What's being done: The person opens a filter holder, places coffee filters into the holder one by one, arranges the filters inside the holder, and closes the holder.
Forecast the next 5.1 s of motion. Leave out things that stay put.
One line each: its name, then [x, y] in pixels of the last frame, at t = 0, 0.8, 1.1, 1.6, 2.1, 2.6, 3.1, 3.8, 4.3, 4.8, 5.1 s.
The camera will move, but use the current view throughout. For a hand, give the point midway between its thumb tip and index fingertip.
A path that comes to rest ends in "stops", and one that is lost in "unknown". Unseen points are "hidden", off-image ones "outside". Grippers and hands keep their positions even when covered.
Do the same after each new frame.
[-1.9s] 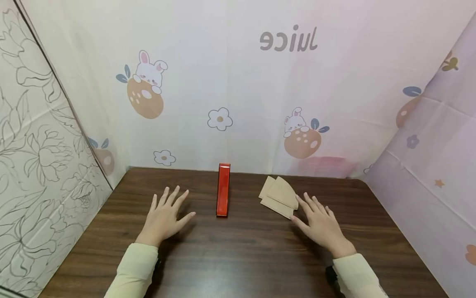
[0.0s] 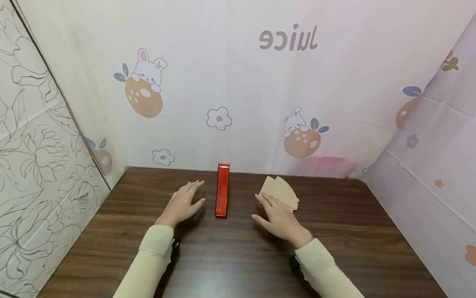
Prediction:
left hand: [210, 191] [216, 185] [217, 183] [221, 181] [224, 178] stops
right hand: [262, 207] [245, 205] [239, 206] [234, 203] [230, 201] [228, 202] stops

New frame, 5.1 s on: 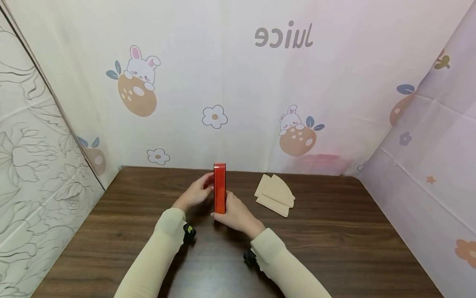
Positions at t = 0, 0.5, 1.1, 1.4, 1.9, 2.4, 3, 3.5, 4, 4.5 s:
orange filter holder with translucent lid: [220, 190] [220, 191] [223, 194] [223, 196] [225, 199] [227, 201] [230, 206] [232, 209] [233, 212] [234, 213]
left hand: [221, 181] [222, 182] [223, 186] [222, 188] [223, 192] [224, 195] [225, 202] [226, 205] [227, 209] [227, 212]
right hand: [223, 204] [224, 206] [228, 210] [230, 213] [232, 214] [239, 216] [245, 220] [250, 224] stops

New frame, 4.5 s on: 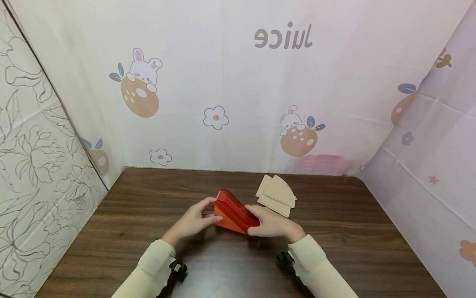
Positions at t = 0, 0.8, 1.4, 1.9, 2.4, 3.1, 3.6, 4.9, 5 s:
left hand: [228, 213] [230, 218] [231, 223] stops
right hand: [252, 224] [256, 222] [258, 228] [258, 230] [258, 230] [257, 230] [253, 225] [231, 213] [230, 212]

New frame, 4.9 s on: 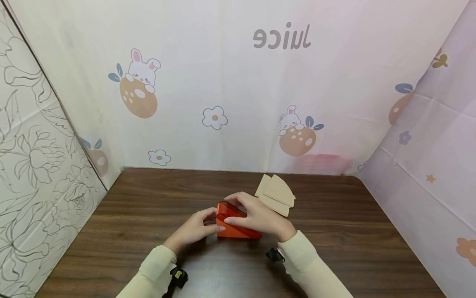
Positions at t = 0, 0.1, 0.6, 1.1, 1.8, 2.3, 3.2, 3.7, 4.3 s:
right hand: [231, 213] [230, 213] [228, 213] [229, 213] [231, 212] [243, 210] [273, 210] [287, 214] [296, 218]

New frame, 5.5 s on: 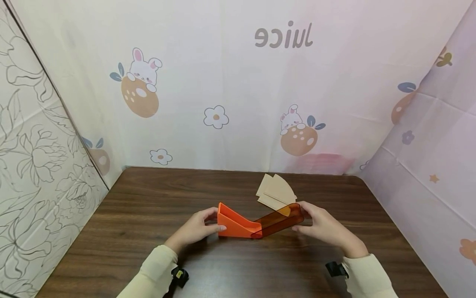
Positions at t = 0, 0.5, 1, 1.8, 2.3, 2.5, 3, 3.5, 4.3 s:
right hand: [298, 221] [301, 215] [302, 207] [297, 199] [295, 195] [294, 192] [294, 185] stops

